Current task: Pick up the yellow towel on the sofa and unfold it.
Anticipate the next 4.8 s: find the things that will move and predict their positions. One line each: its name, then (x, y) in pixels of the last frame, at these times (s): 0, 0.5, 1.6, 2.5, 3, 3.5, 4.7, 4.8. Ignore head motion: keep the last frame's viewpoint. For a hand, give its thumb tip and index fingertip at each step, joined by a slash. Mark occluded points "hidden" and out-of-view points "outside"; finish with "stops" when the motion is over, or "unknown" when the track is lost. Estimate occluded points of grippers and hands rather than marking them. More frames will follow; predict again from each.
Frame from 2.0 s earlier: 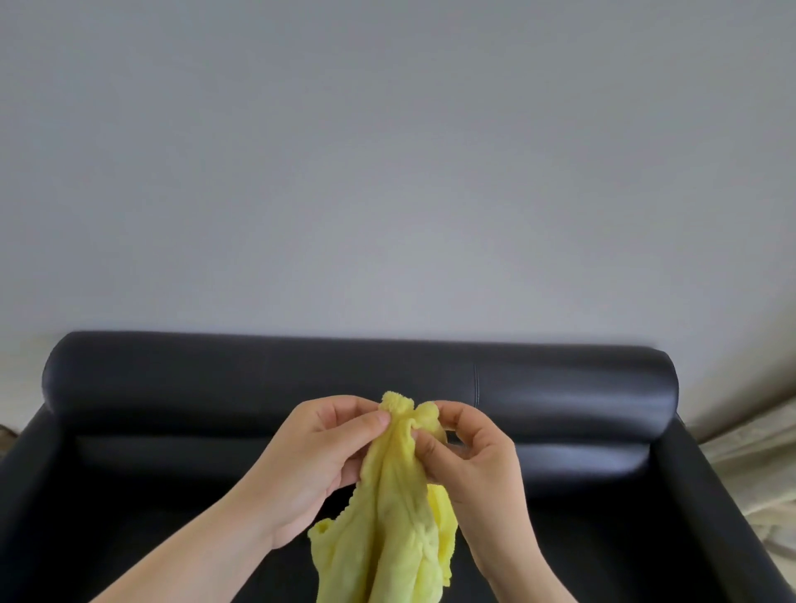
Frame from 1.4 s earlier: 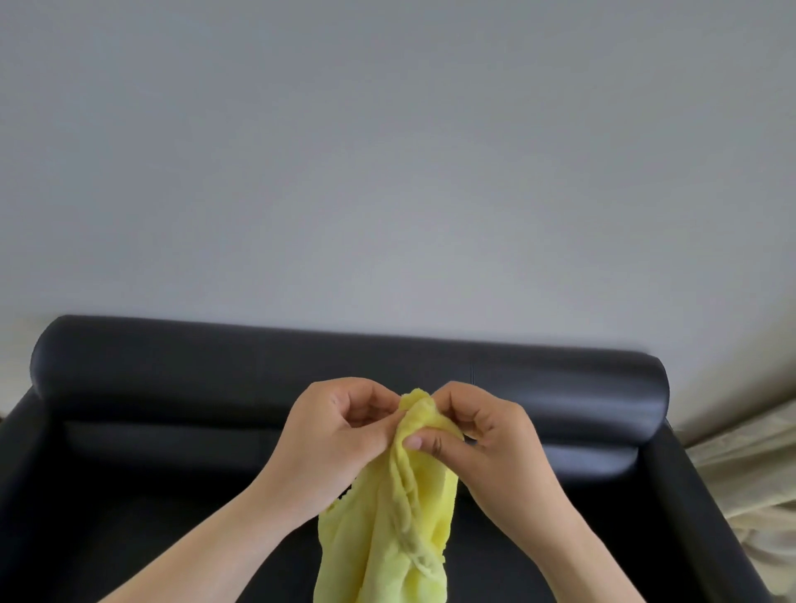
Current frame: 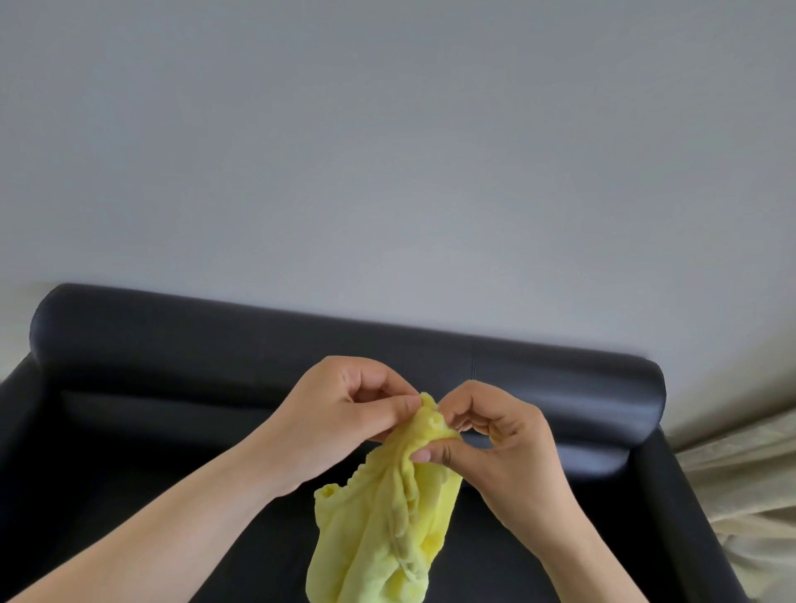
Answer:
yellow towel: (382, 528) (389, 526) (478, 372) (444, 385) (465, 358) (439, 362) (484, 421) (481, 418)
left hand: (421, 401)/(430, 413) (417, 416)/(443, 409) (538, 221)/(510, 200) (465, 301)/(441, 242) (366, 296)/(387, 285) (382, 324)/(393, 331) (484, 431)/(497, 402) (486, 428)/(490, 395)
right hand: (409, 455)/(441, 438) (417, 441)/(422, 405) (522, 163)/(559, 155) (528, 178)/(556, 172) (590, 139)/(589, 152) (521, 127)/(523, 140) (570, 145)/(557, 161) (575, 156)/(564, 170)

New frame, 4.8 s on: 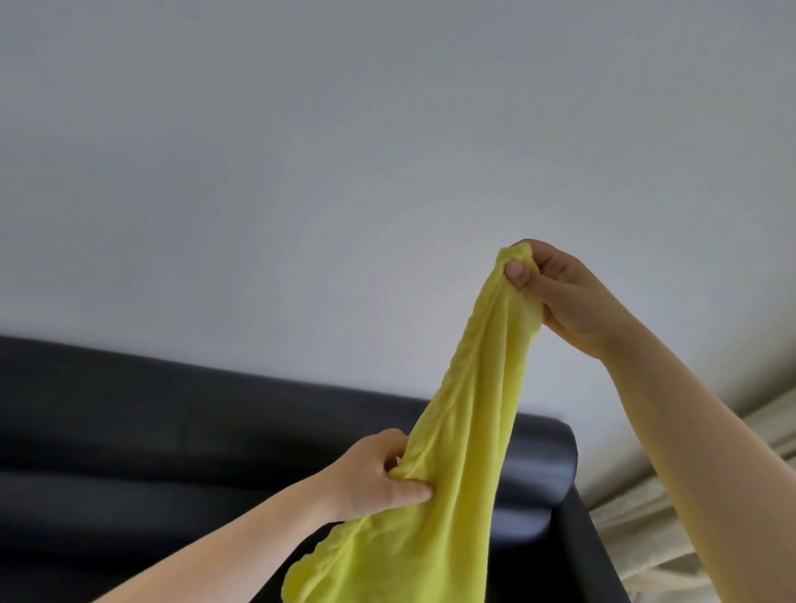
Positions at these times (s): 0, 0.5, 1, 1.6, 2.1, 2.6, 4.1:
yellow towel: (435, 479) (454, 444) (455, 432) (468, 410) (461, 412) (463, 418) (488, 430)
left hand: (437, 489)/(439, 457) (355, 490)/(356, 484) (343, 471)/(330, 492) (415, 472)/(392, 457) (430, 384)/(421, 352) (371, 420)/(364, 401) (351, 440)/(347, 460)
right hand: (508, 267)/(500, 275) (564, 272)/(567, 285) (553, 258)/(554, 268) (568, 236)/(567, 246) (558, 237)/(556, 247) (586, 243)/(595, 262) (606, 260)/(616, 278)

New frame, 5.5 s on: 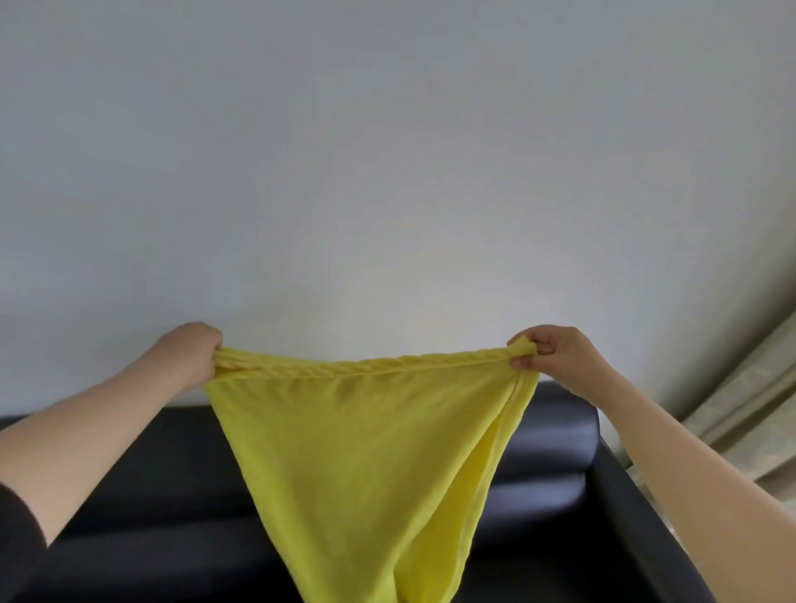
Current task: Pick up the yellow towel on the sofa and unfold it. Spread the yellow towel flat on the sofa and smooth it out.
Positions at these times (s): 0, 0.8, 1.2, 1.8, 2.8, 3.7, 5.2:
yellow towel: (379, 472) (393, 443) (390, 441) (370, 431) (403, 440) outside outside
left hand: (210, 361)/(213, 362) (222, 316)/(245, 315) (207, 302)/(238, 322) (243, 310)/(214, 303) (239, 296)/(243, 298) outside outside
right hand: (511, 368)/(509, 350) (557, 335)/(559, 315) (572, 313)/(565, 296) (539, 302)/(536, 290) (560, 301)/(561, 282) (610, 541)/(611, 505) outside

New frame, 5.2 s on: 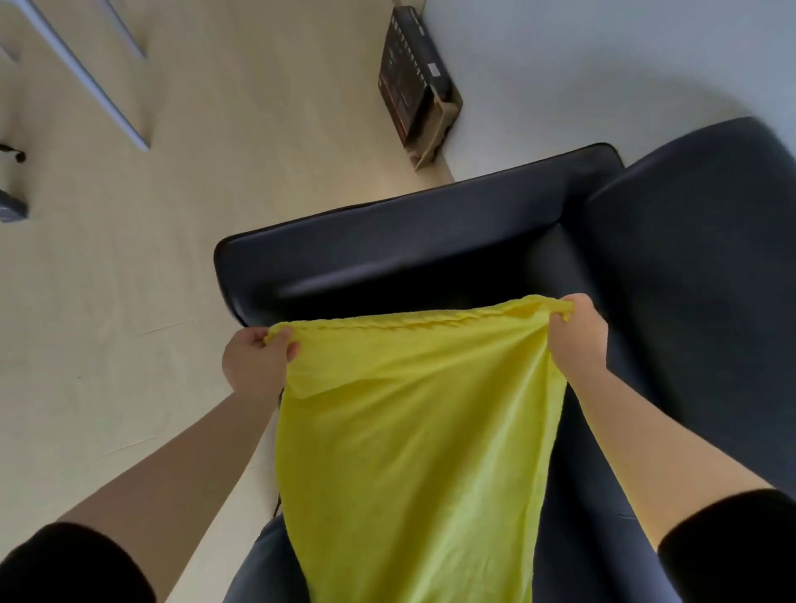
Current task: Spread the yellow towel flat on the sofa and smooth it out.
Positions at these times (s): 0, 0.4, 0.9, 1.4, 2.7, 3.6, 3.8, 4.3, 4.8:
yellow towel: (420, 472) (403, 413) (394, 417) (400, 489) (442, 547) (438, 529) stops
left hand: (285, 331)/(283, 342) (292, 336)/(287, 339) (297, 333)/(277, 342) (333, 462)/(322, 461) outside outside outside outside outside
right hand: (567, 315)/(558, 315) (492, 285)/(494, 275) (475, 305)/(492, 275) (488, 463)/(497, 438) outside outside outside/(606, 592) outside outside/(583, 597)

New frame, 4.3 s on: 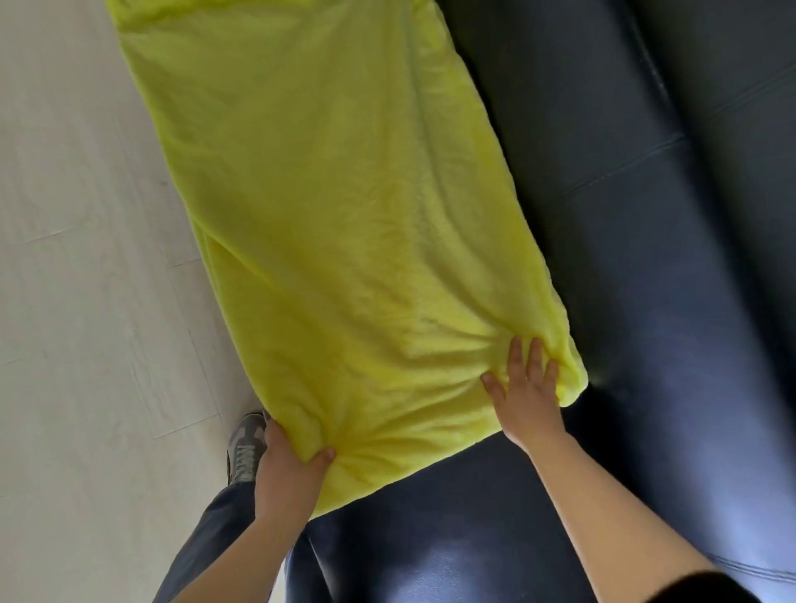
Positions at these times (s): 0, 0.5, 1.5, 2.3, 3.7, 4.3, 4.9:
yellow towel: (342, 236) (341, 237) (293, 109) (299, 129) (279, 103) (278, 104) (298, 126)
left hand: (333, 449)/(282, 419) (325, 450)/(271, 418) outside/(180, 2) (172, 2)/(181, 12) outside outside (155, 61)/(146, 49)
right hand: (486, 372)/(519, 337) (485, 359)/(518, 320) outside outside/(357, 0) outside outside outside/(388, 0)

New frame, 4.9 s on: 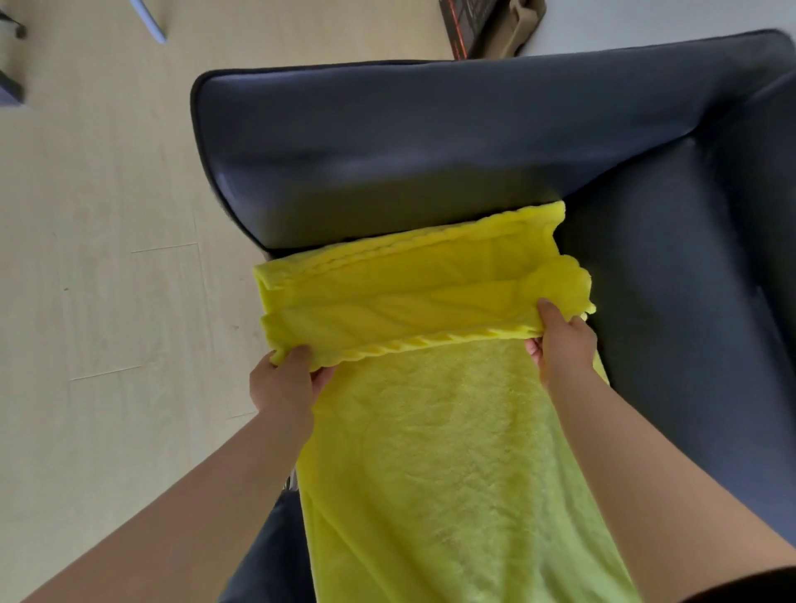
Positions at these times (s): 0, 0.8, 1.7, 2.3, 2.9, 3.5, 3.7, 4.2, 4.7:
yellow towel: (442, 435) outside outside outside outside outside outside outside outside
left hand: (308, 352)/(305, 348) outside outside outside outside outside outside outside outside
right hand: (542, 296)/(546, 318) outside outside outside outside outside outside outside outside

